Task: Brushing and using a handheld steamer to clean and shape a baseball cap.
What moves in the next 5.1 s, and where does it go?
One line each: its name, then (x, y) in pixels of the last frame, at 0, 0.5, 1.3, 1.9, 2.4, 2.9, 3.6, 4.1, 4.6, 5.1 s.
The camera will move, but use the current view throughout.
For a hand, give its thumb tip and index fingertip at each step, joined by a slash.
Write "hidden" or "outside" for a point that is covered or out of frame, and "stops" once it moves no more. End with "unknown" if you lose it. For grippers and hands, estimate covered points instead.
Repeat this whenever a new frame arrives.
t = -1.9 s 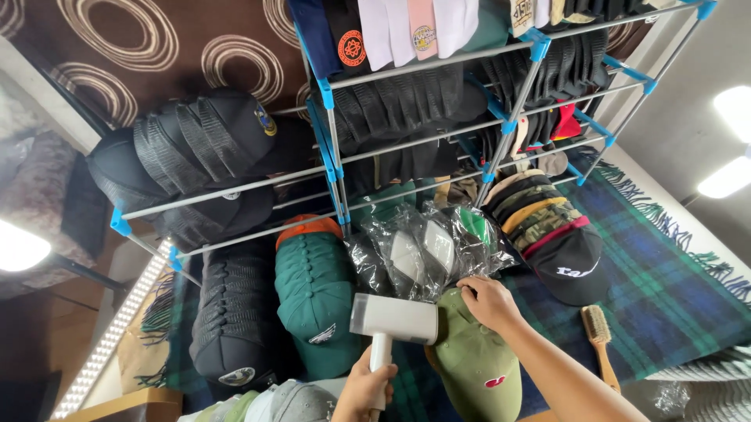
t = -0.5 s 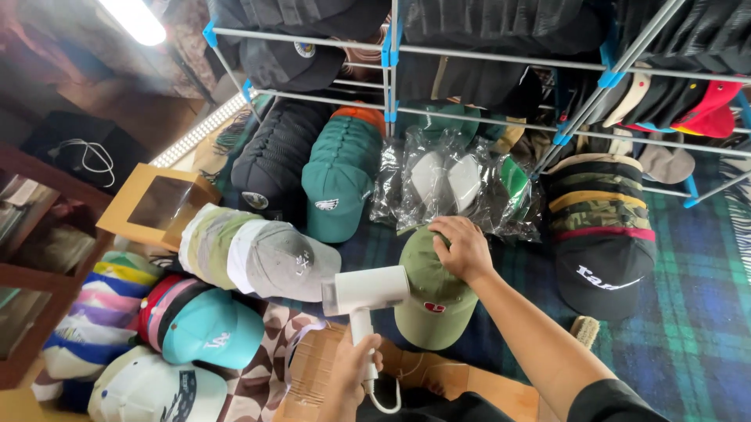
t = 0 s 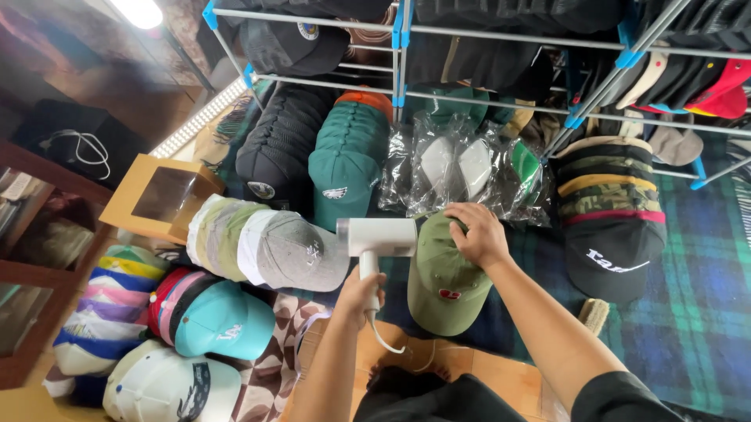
white handheld steamer: (374, 244) (375, 271) (408, 328) (500, 305) (544, 274) (472, 186) (512, 337) (515, 331) (430, 352) (544, 323)
left hand: (386, 277)/(378, 268) (386, 310)/(380, 299) (429, 372)/(407, 346) (512, 361)/(480, 324) (463, 228)/(472, 217) (415, 211)/(426, 203) (481, 248)/(488, 235) (483, 245)/(490, 227) (481, 246)/(488, 226) (482, 239)/(485, 220)
right hand: (451, 224)/(445, 214) (453, 223)/(447, 214) (459, 220)/(450, 214) (489, 363)/(475, 299) (498, 301)/(517, 280) (455, 217)/(480, 208) (494, 335)/(491, 347) (493, 337)/(494, 342) (445, 355)/(451, 353) (523, 333)/(524, 335)

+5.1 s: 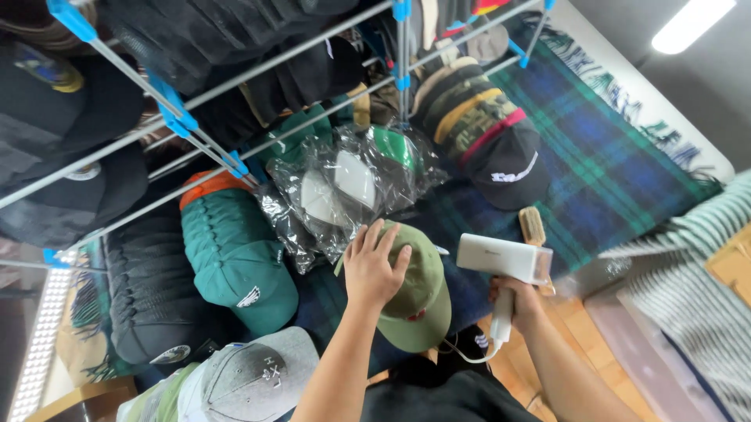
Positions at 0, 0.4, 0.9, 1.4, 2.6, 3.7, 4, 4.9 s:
white handheld steamer: (505, 265) (467, 227) (476, 230) stops
wooden bristle brush: (534, 234) (534, 234) (535, 239) (499, 267) (424, 219) (414, 250) (420, 223) (453, 298)
left hand: (406, 248)/(397, 226) (392, 241)/(389, 223) (389, 234)/(381, 220) (387, 237)/(378, 221) (377, 243)/(369, 224) (348, 274)/(354, 254) (351, 287)/(349, 269) (388, 330)/(398, 331)
right hand: (495, 283)/(498, 283) (460, 237)/(458, 243) (527, 258)/(540, 253) (518, 295)/(518, 271) (447, 237)/(432, 224) (453, 265)/(449, 257) (444, 237)/(435, 218) (457, 323)/(467, 300)

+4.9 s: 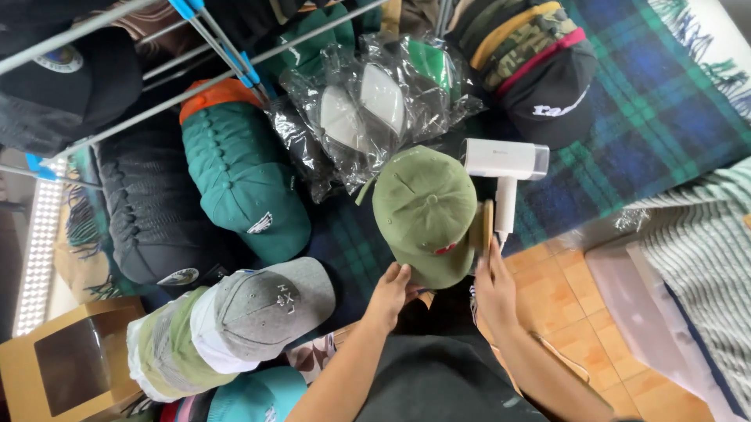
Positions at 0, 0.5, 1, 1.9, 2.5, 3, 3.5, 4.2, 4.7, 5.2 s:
wooden bristle brush: (487, 232) (408, 267) (509, 273) (406, 168) (364, 227) (385, 157) (493, 161) (467, 152) (482, 234) (424, 305)
left hand: (406, 264)/(415, 266) (404, 260)/(417, 258) (376, 258)/(409, 268) (399, 251)/(416, 244) (381, 266)/(407, 251) (393, 262)/(406, 261) (409, 273)/(411, 270) (407, 273)/(404, 272) (405, 269)/(400, 277) (403, 268)/(409, 272)
right hand: (483, 260)/(493, 238) (432, 288)/(419, 279) (510, 307)/(515, 278) (422, 175)/(449, 174) (356, 212)/(355, 213) (393, 144)/(386, 148) (506, 193)/(498, 179) (484, 183)/(479, 157) (479, 266)/(485, 242) (444, 333)/(438, 310)

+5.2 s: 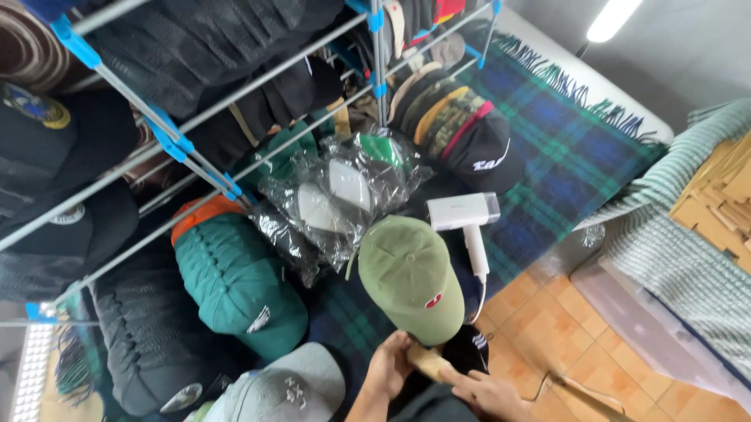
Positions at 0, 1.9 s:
wooden bristle brush: (434, 366) (518, 203)
left hand: (405, 332)/(411, 334) (387, 313)/(390, 310)
right hand: (460, 389)/(449, 367) (462, 248)/(464, 232)

